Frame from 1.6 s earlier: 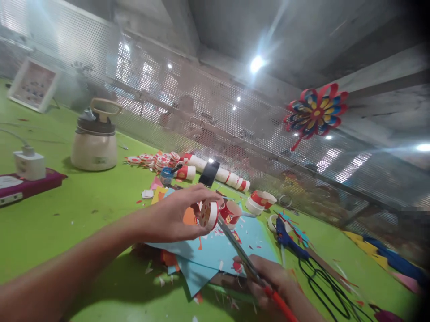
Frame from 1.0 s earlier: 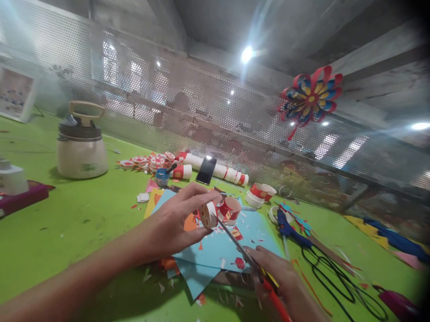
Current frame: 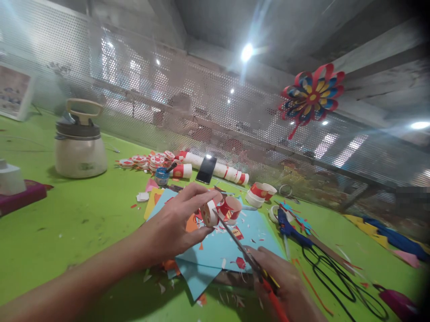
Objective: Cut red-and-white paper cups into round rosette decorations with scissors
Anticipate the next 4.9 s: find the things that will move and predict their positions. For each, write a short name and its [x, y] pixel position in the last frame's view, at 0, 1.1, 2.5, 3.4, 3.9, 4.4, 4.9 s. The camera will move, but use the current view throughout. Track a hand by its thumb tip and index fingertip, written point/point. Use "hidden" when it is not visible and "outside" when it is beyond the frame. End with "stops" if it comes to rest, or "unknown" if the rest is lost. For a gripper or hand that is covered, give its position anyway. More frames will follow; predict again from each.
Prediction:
scissors with red and yellow handles: [259, 272] [260, 272] [267, 292] stops
trimmed white paper cup base: [210, 214] [208, 215] [202, 220] [202, 231] [203, 232] [202, 233] [201, 237]
left hand: [210, 225]/[223, 195] [208, 225]/[222, 197] [196, 211]/[219, 219] [201, 221]/[219, 232] [201, 222]/[220, 234] [203, 222]/[220, 236] [204, 224]/[220, 240]
right hand: [255, 273]/[242, 253] [256, 273]/[243, 253] [272, 318]/[247, 288] outside/[252, 294] outside/[257, 293] unknown

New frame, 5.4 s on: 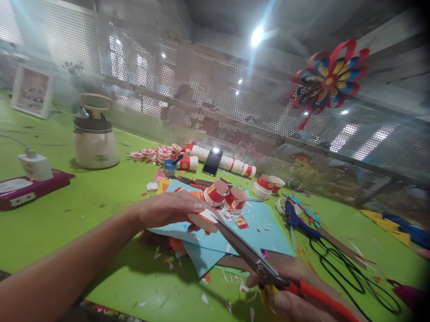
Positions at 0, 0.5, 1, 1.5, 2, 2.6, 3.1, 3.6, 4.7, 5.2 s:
scissors with red and yellow handles: [267, 274] [269, 272] [269, 272] [265, 241] [266, 239] [265, 235] [282, 257] [269, 261] [253, 255] [256, 258]
trimmed white paper cup base: [204, 220] [202, 214] [202, 202] [208, 208] [209, 211] [206, 204] [211, 197] [209, 190] stops
left hand: [206, 208]/[222, 224] [206, 203]/[210, 223] [203, 192]/[215, 201] [203, 195]/[220, 205] [210, 196]/[222, 210] [208, 188]/[221, 201] [214, 209]/[223, 188] [217, 203]/[214, 174] [208, 205]/[215, 175] [210, 202]/[214, 172]
right hand: [279, 305]/[258, 279] [259, 284]/[250, 277] [267, 281]/[265, 290] [264, 250]/[258, 224] [275, 244]/[261, 222] [264, 239]/[256, 220] [266, 257]/[254, 240] [259, 260]/[247, 240] [263, 271]/[250, 234] [266, 272]/[252, 237]

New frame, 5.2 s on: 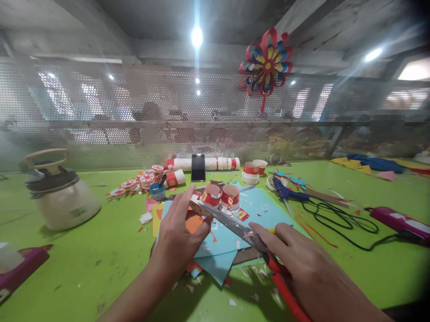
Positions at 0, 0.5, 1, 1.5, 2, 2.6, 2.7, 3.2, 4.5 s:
scissors with red and yellow handles: [261, 246] [261, 247] [262, 243] [262, 244] [266, 242] [279, 236] [281, 235] [283, 231] [279, 226]
trimmed white paper cup base: [198, 205] [198, 205] [198, 205] [199, 207] [204, 210] [204, 206] [205, 208] [214, 237] [210, 244]
left hand: [205, 213]/[198, 185] [207, 214]/[199, 184] [205, 213]/[199, 183] [204, 214]/[199, 184] [205, 218]/[204, 187] [212, 217]/[204, 193] [213, 218]/[205, 196] [207, 238]/[225, 215] [194, 232]/[217, 231]
right hand: [272, 254]/[252, 229] [277, 252]/[252, 230] [277, 251]/[252, 227] [278, 247]/[253, 226] [283, 248]/[259, 228] [277, 242]/[263, 223] [280, 240]/[265, 223] [296, 230]/[274, 215] [284, 224]/[262, 212]

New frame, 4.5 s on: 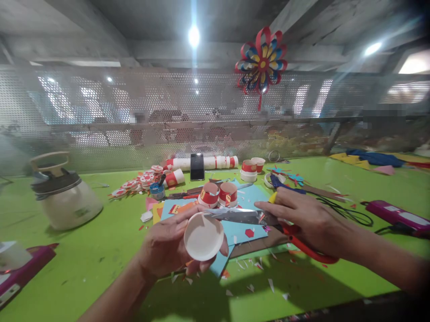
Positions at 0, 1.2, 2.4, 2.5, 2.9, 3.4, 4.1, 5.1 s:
scissors with red and yellow handles: [271, 220] [271, 222] [270, 225] [272, 222] [279, 213] [270, 216] [265, 249] [260, 250]
trimmed white paper cup base: [204, 236] [204, 239] [201, 235] [201, 238] [203, 230] [221, 227] [208, 205] [206, 204]
left hand: [188, 225]/[210, 225] [185, 228]/[216, 229] [190, 220]/[218, 227] [190, 221]/[219, 222] [190, 224]/[217, 213] [223, 237]/[226, 210] [207, 216]/[208, 190] [206, 214]/[206, 190]

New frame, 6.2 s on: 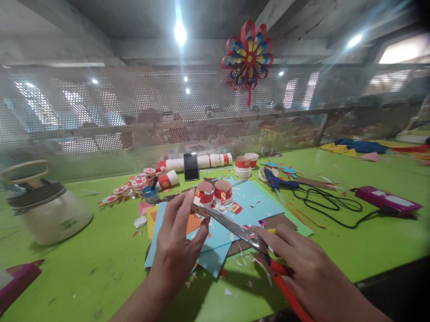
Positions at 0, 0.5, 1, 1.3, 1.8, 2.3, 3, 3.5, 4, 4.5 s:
scissors with red and yellow handles: [259, 244] [259, 244] [260, 247] [268, 239] [265, 203] [263, 207] [273, 205] [283, 209] [292, 204] [307, 202]
trimmed white paper cup base: [200, 206] [200, 207] [201, 209] [197, 205] [200, 209] [208, 221] [211, 233] hidden hidden hidden
left hand: [200, 216]/[197, 189] [198, 216]/[199, 189] [200, 218]/[201, 191] [202, 214]/[197, 190] [209, 216]/[198, 200] [212, 223]/[210, 208] [216, 235]/[215, 220] [282, 223]/[288, 211] [294, 211]/[296, 219] [278, 205]/[276, 219]
right hand: [285, 262]/[254, 230] [283, 261]/[252, 231] [282, 259]/[254, 234] [276, 247]/[259, 230] [264, 206]/[257, 199] [263, 210]/[257, 198] [269, 215]/[259, 204] [280, 221]/[275, 223] [282, 200]/[269, 202] [308, 183]/[284, 194]

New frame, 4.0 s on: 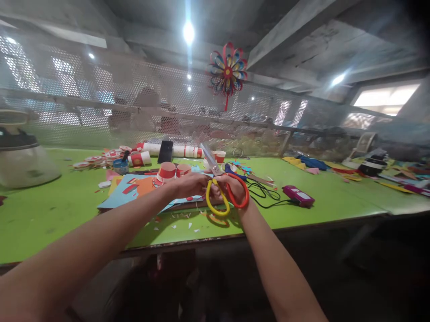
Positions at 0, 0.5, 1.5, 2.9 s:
scissors with red and yellow handles: [220, 179] [227, 177] [228, 177] [234, 174]
left hand: [217, 182]/[219, 188] [205, 174]/[200, 182] unknown
right hand: [212, 175]/[206, 177] [229, 164]/[214, 170] [230, 162]/[219, 169] [232, 162]/[224, 166]

